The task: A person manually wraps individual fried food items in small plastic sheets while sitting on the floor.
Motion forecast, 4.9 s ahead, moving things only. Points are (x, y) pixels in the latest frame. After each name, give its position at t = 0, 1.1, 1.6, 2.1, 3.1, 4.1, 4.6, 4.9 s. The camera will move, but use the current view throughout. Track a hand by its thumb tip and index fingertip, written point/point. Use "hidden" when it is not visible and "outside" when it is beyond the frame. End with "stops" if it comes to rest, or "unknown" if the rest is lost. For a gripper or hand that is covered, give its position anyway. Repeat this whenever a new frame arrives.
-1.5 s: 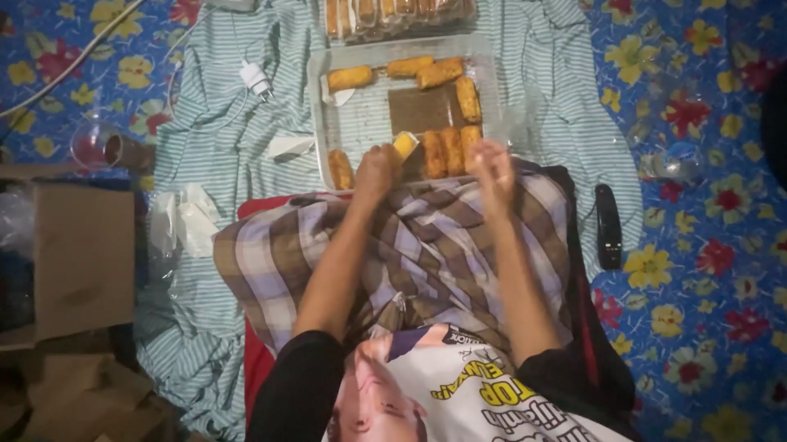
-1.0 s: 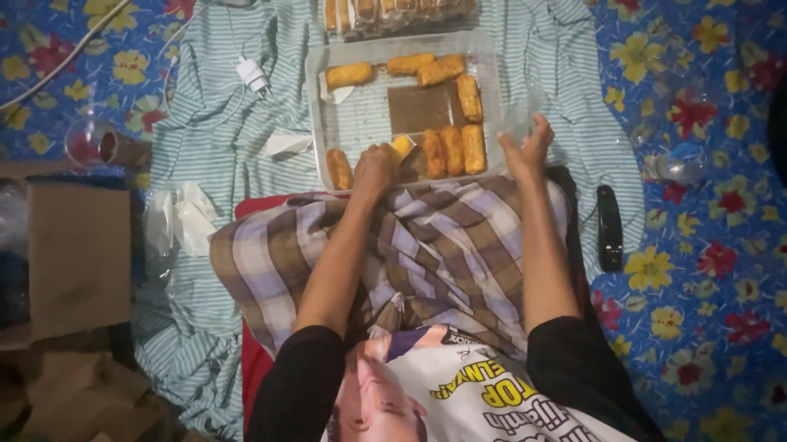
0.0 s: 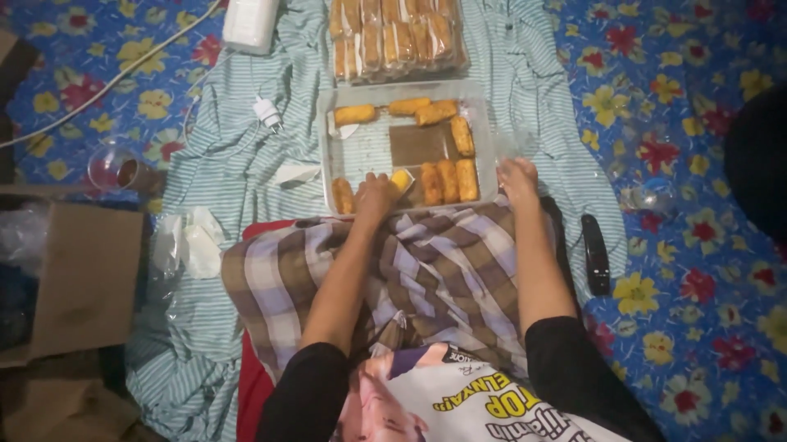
small clear plastic bag: hidden hidden hidden hidden (506, 143) (438, 158) (440, 168) (442, 169)
left hand: (394, 189)/(386, 185) (396, 194)/(384, 185) (396, 191)/(385, 185) (396, 192)/(385, 185) (394, 194)/(384, 185) (425, 173)/(413, 155) (425, 176)/(412, 171) (420, 179)/(411, 175)
right hand: (515, 154)/(506, 156) (507, 145)/(515, 138) (505, 137)/(514, 131) (510, 135)/(511, 129) (498, 156)/(500, 151) (470, 167)/(474, 171) (463, 174)/(467, 174) (462, 174)/(466, 173)

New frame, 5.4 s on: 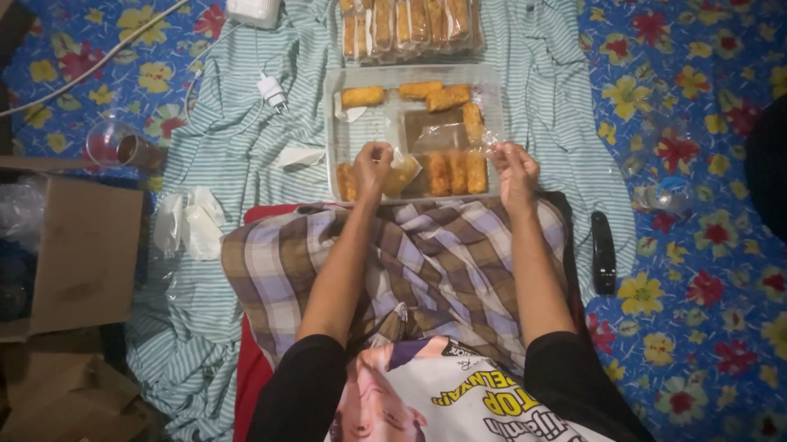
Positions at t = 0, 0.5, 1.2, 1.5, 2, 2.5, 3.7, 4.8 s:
small clear plastic bag: (453, 139) (453, 136) (440, 167) (437, 176) (431, 183) (433, 181) (440, 166) (437, 158)
narrow clear plastic piece: (391, 138) (360, 128) (368, 132) stops
left hand: (391, 147)/(388, 146) (399, 158)/(371, 135) (411, 157)/(402, 156) (407, 165)/(399, 160) (395, 166)/(387, 170) (386, 157)/(380, 166) (410, 163)/(406, 158) (428, 181)/(422, 175)
right hand: (510, 145)/(504, 146) (502, 147)/(500, 146) (467, 181)/(472, 169) (469, 188)/(470, 176) (460, 208)/(460, 180) (460, 207)/(463, 170) (460, 187)/(466, 152) (424, 202)/(453, 149)

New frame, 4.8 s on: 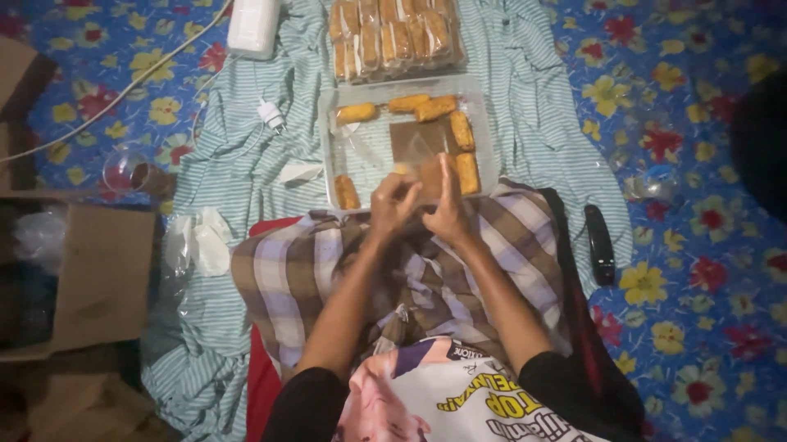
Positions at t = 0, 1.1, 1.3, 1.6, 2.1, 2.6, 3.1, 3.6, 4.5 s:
small clear plastic bag: (428, 166) (463, 167) (461, 171) (459, 170) (462, 180) (463, 178) (461, 184) stops
left hand: (421, 187)/(414, 183) (426, 188)/(424, 181) (429, 189)/(424, 185) (432, 190)/(426, 177) (436, 201)/(433, 187) (435, 198)/(415, 180) (431, 189)/(411, 194) (437, 201)/(438, 194) (432, 211)/(440, 199)
right hand: (419, 208)/(442, 156) (458, 164)/(464, 138) (454, 167)/(463, 141) (447, 175)/(458, 145) (482, 170)/(477, 157) (488, 170)/(480, 158) (485, 176)/(476, 163) stops

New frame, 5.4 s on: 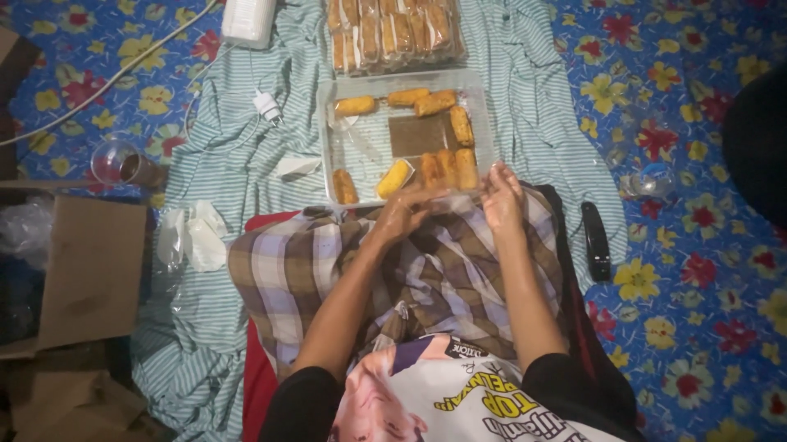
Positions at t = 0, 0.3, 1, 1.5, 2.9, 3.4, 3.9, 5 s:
small clear plastic bag: (465, 193) (466, 192) (466, 192) (463, 188) (470, 189) (480, 184) (520, 164) (517, 166)
left hand: (441, 210)/(441, 205) (436, 209)/(445, 195) (430, 209)/(443, 197) (425, 203)/(436, 187) (454, 212)/(456, 200) (457, 209)/(458, 196) (399, 170)/(389, 148) (395, 185)/(386, 171)
right hand: (494, 168)/(500, 164) (492, 169)/(499, 161) (491, 167)/(501, 159) (482, 171)/(494, 159) (493, 178)/(473, 154) (488, 168)/(477, 156) (525, 155)/(516, 147) (515, 159)/(508, 147)

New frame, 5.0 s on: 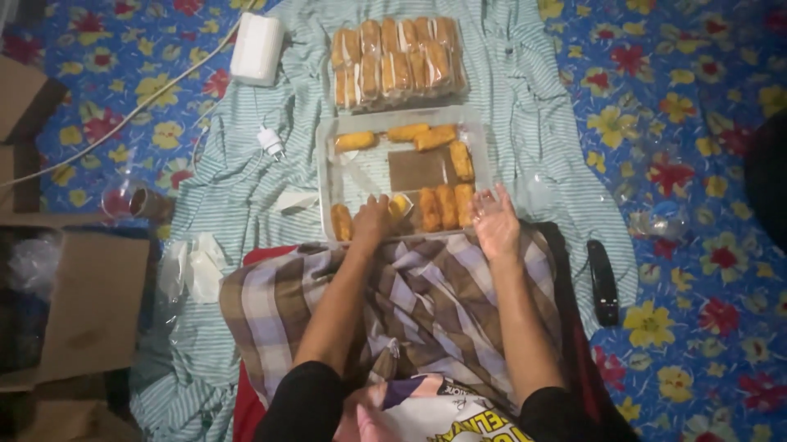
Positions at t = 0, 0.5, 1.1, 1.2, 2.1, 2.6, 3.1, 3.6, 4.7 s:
yellow fried snack on white paper liner: (395, 210) (396, 210) (397, 209) (399, 210) (398, 208) (397, 206) (400, 203) (408, 188) (406, 207)
left hand: (392, 219)/(384, 205) (398, 221)/(385, 205) (397, 219)/(388, 205) (397, 218)/(388, 204) (396, 218)/(388, 205) (398, 215)/(388, 207) (402, 217)/(392, 204) (417, 203)/(402, 192) (411, 222)/(400, 203)

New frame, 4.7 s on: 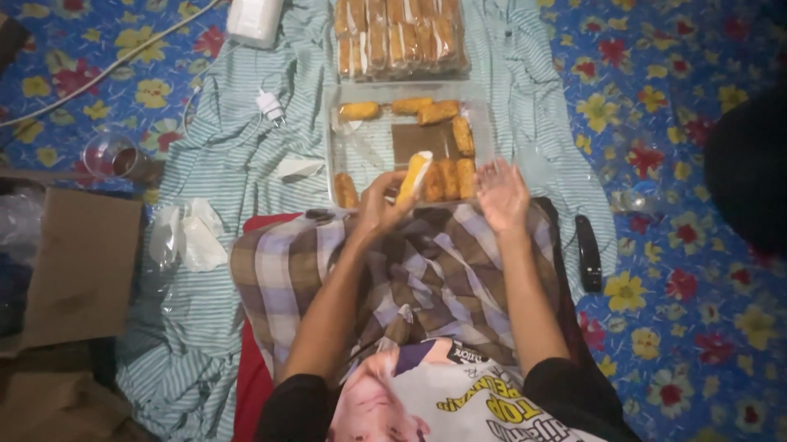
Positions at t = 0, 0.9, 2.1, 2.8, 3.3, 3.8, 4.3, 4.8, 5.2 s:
yellow fried snack on white paper liner: (413, 179) (449, 200) (447, 196) (456, 197) (458, 185) (460, 185) (460, 183) (455, 181) (453, 180)
small clear plastic bag: (514, 173) (511, 154) (477, 173) (482, 174) (475, 169) (477, 172) (469, 173) (457, 179) (455, 178)
left hand: (419, 195)/(407, 175) (440, 223)/(441, 194) (448, 218)/(438, 188) (445, 222)/(441, 197) (443, 216)/(439, 193) (444, 215)/(441, 197) (442, 209)/(436, 196) (438, 207)/(427, 186) (430, 199)/(425, 189)
right hand: (516, 165)/(501, 157) (506, 153)/(495, 137) (467, 174)/(459, 166) (473, 175)/(471, 160) (462, 174)/(460, 160) (504, 156)/(478, 146) (462, 171)/(464, 154) (442, 185)/(447, 163) (427, 199)/(436, 180)

